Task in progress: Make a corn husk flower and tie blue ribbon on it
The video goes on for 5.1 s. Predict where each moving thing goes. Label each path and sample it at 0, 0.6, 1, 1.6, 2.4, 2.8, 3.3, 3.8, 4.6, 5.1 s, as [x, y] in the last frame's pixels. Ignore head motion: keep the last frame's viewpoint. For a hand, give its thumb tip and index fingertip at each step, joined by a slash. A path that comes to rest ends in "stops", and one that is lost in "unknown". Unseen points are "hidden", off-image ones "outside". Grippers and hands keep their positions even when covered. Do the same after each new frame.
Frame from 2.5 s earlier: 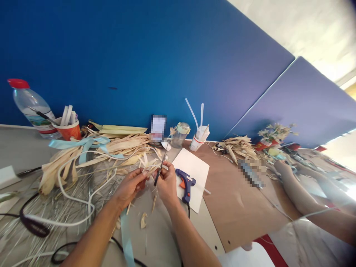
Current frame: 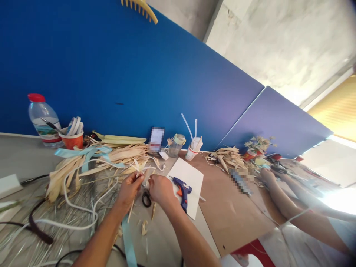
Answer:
corn husk flower: [140, 169] [146, 171] [146, 172] [154, 176] [148, 174] [147, 174] [144, 175] [141, 175] [143, 176] [130, 170]
small corn husk petal: hidden [157, 173] [164, 177] [161, 173] [154, 177] [153, 177] [150, 178] [149, 178] [151, 179] [166, 169]
left hand: [146, 176]/[143, 178] [147, 176]/[149, 178] [148, 175]/[150, 177] [157, 184]/[157, 181] [153, 181]/[151, 180] [152, 181]/[149, 183] [151, 182]/[147, 184] [150, 182]/[144, 187] [151, 182]/[147, 187] [136, 173]/[130, 180]
right hand: [151, 182]/[149, 182] [160, 176]/[160, 176] [162, 179]/[161, 177] [157, 182]/[158, 168] [154, 182]/[153, 186] [154, 183]/[154, 187] [151, 183]/[153, 187] [150, 183]/[152, 188] [153, 182]/[154, 187] [165, 175]/[166, 180]

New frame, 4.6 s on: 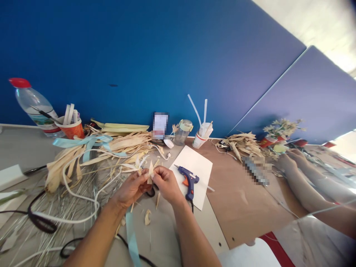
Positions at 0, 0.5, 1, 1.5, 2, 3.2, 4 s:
corn husk flower: [141, 167] [126, 161] [137, 164] [140, 166] [148, 164] [153, 172] [154, 169]
small corn husk petal: [151, 171] [168, 159] [164, 161] [155, 166] [166, 159] [163, 172] [162, 168]
left hand: [151, 174]/[147, 179] [133, 164]/[127, 172] [150, 168]/[150, 172] [153, 171]/[150, 176] [148, 167]/[150, 171] [151, 174]/[151, 171] [151, 173]/[152, 170]
right hand: [152, 174]/[154, 179] [167, 166]/[168, 171] [163, 165]/[164, 171] [154, 171]/[155, 175] [165, 165]/[165, 170] [160, 168]/[160, 170] [157, 168]/[158, 173]

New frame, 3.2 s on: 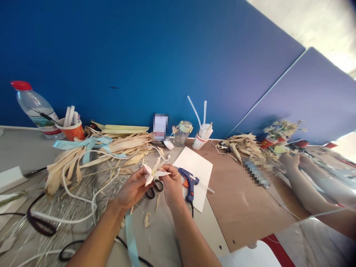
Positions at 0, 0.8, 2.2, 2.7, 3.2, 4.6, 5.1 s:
left hand: [150, 175]/[151, 173] [151, 175]/[152, 172] [146, 175]/[147, 171] [151, 178]/[149, 175] [152, 180]/[148, 178] [149, 178]/[145, 179] [152, 177]/[149, 175]
right hand: [159, 169]/[160, 172] [157, 170]/[157, 174] [171, 164]/[162, 170] [165, 166]/[162, 173] [163, 166]/[162, 173] [175, 164]/[175, 170] [164, 170]/[161, 172]

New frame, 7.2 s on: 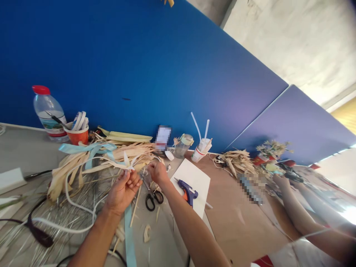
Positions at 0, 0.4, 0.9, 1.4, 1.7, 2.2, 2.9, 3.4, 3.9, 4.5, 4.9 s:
corn husk flower: [128, 165] [127, 164] [125, 163] [127, 163] [128, 165] [115, 170] [114, 169] [120, 171] [125, 176] [129, 171] [129, 170]
long corn husk strip: hidden hidden [138, 160] [159, 153] [169, 166] [160, 175] [161, 178] [161, 178] [161, 178] [157, 178] [157, 184]
left hand: [132, 171]/[133, 172] [131, 170]/[130, 173] [129, 171]/[128, 172] [131, 170]/[132, 170] [140, 176]/[135, 173] [137, 176]/[134, 174] [134, 172]/[133, 174] [140, 174]/[136, 181] [145, 177]/[136, 188] [146, 177]/[147, 177] [146, 174]/[145, 181]
right hand: [147, 167]/[147, 172] [152, 157]/[151, 161] [145, 166]/[141, 165] [169, 159]/[165, 159] [170, 172]/[159, 176] [158, 182]/[164, 168] [147, 199]/[145, 202] [166, 169]/[166, 174] [168, 173]/[165, 175] [154, 170]/[154, 169] [156, 170]/[152, 168]

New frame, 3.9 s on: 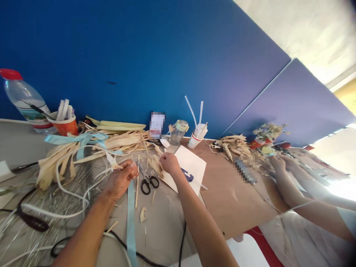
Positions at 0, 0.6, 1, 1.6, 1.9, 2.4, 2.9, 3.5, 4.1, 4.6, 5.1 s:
corn husk flower: [114, 163] [120, 159] [119, 158] [129, 160] [138, 163] [136, 160] [138, 161] [129, 159] [122, 156] [113, 156] [105, 156]
long corn husk strip: [155, 165] [151, 165] [149, 170] [150, 166] [152, 163] [151, 162] [152, 163] [145, 171] [143, 169] stops
bunch of wide corn husks: [127, 141] [127, 141] [127, 141] [127, 141] [127, 141] [127, 141] [127, 141] [127, 141] [127, 141] [125, 138] [139, 148]
left hand: [136, 164]/[127, 175] [138, 163]/[140, 164] [138, 161]/[137, 168] [145, 167]/[145, 172] [150, 172]/[145, 176] [147, 169]/[146, 173] [145, 167]/[145, 172] [141, 165]/[136, 174] [132, 161]/[132, 168] unknown
right hand: [163, 159]/[160, 162] [148, 158]/[149, 157] [149, 157]/[145, 156] [151, 159]/[151, 155] [155, 153]/[158, 156] [156, 153]/[157, 149] [160, 151]/[159, 147] [153, 148]/[152, 142] [124, 137]/[121, 137] [135, 130]/[132, 131] [153, 147]/[152, 147]

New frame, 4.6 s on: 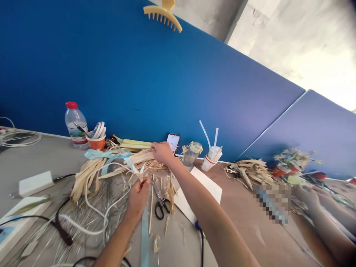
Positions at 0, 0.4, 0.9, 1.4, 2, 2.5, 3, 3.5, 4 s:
corn husk flower: [135, 173] [129, 173] [149, 178] [144, 177] [141, 178] [143, 178] [149, 176] [153, 178] [155, 179]
bunch of wide corn husks: [146, 156] [159, 168] [168, 179] [155, 164] [160, 175] [165, 175] [169, 172] [177, 172] [174, 171]
right hand: [154, 149]/[151, 150] [171, 168]/[170, 168] [190, 180]/[181, 178] [167, 181]/[170, 172] [167, 185]/[164, 186] [169, 183]/[168, 187] [162, 189]/[162, 183] [171, 184]/[171, 181] [165, 186]/[167, 183]

